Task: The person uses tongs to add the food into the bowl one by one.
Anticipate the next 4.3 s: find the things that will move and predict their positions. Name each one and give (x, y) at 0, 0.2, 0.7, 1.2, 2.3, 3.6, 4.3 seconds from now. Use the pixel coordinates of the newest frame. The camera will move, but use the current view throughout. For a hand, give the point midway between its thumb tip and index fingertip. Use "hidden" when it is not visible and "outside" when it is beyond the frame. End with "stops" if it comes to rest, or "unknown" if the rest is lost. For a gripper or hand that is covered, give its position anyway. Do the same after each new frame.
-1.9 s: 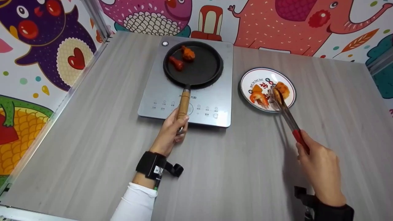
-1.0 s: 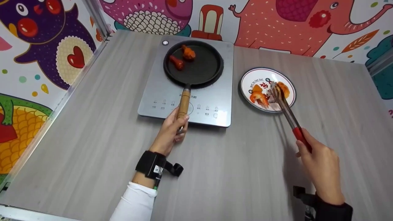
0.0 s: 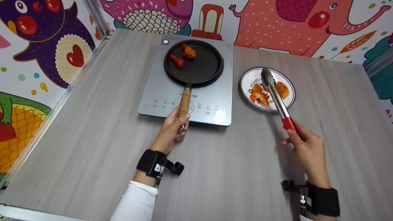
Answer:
metal tongs with red handles: (280, 106) (272, 104) (251, 91) (241, 88) (224, 79) (214, 67) (212, 66)
orange chicken wing: (267, 83) (259, 80) (235, 71) (225, 68) (210, 61) (199, 51) (197, 50)
right hand: (290, 126) (281, 123) (261, 112) (252, 109) (234, 97) (225, 82) (225, 79)

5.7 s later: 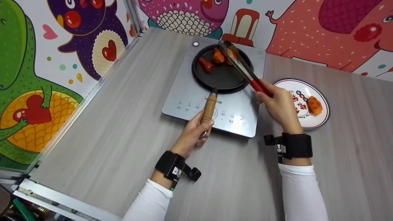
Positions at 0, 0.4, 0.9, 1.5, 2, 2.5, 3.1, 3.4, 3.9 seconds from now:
metal tongs with red handles: (246, 72) (250, 70) (264, 74) (280, 95) (293, 111) (304, 119) (327, 128) (331, 131) (330, 133)
right hand: (257, 88) (260, 88) (277, 93) (292, 116) (305, 134) (316, 142) (336, 151) (340, 154) (341, 155)

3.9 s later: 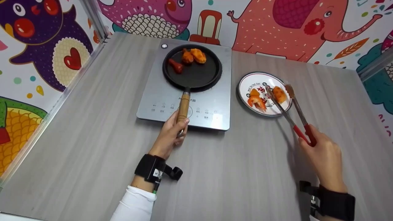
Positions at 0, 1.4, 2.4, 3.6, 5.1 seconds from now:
metal tongs with red handles: (294, 117) (294, 116) (292, 112) (254, 99) (211, 96)
orange chicken wing: (279, 95) (282, 95) (281, 91) (236, 76) (190, 74)
right hand: (305, 135) (305, 137) (302, 132) (268, 120) (225, 114)

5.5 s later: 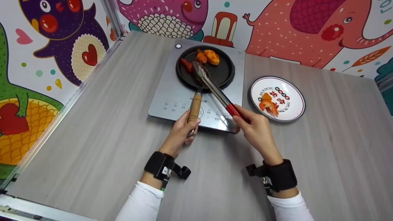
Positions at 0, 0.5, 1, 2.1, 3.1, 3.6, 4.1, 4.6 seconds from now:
metal tongs with red handles: (221, 97) (221, 97) (222, 98) (226, 94) (263, 106) (275, 112) (284, 117) (285, 121)
right hand: (234, 114) (234, 115) (234, 115) (241, 113) (276, 128) (287, 134) (296, 137) (297, 142)

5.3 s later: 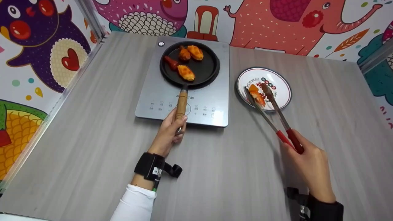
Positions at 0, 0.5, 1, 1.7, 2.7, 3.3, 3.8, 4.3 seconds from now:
metal tongs with red handles: (276, 119) (277, 121) (278, 121) (281, 125) (283, 121) (283, 118) (284, 114) (283, 112)
orange shrimp: (258, 98) (259, 97) (254, 96) (255, 97) (256, 94) (256, 91) (257, 87) (256, 82)
right hand: (290, 140) (291, 143) (291, 143) (294, 146) (297, 144) (296, 142) (295, 139) (293, 137)

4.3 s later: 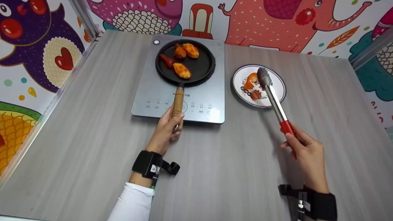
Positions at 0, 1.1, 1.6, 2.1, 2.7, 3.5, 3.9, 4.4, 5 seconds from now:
metal tongs with red handles: (278, 107) (255, 92) (241, 86) (232, 86) (222, 84) (212, 82) (212, 81) (213, 81) (219, 80)
orange shrimp: (252, 79) (228, 63) (211, 58) (202, 60) (193, 60) (186, 59) (185, 60) (189, 63) (189, 63)
right hand: (288, 132) (268, 116) (254, 108) (244, 106) (234, 103) (225, 102) (224, 101) (227, 101) (231, 100)

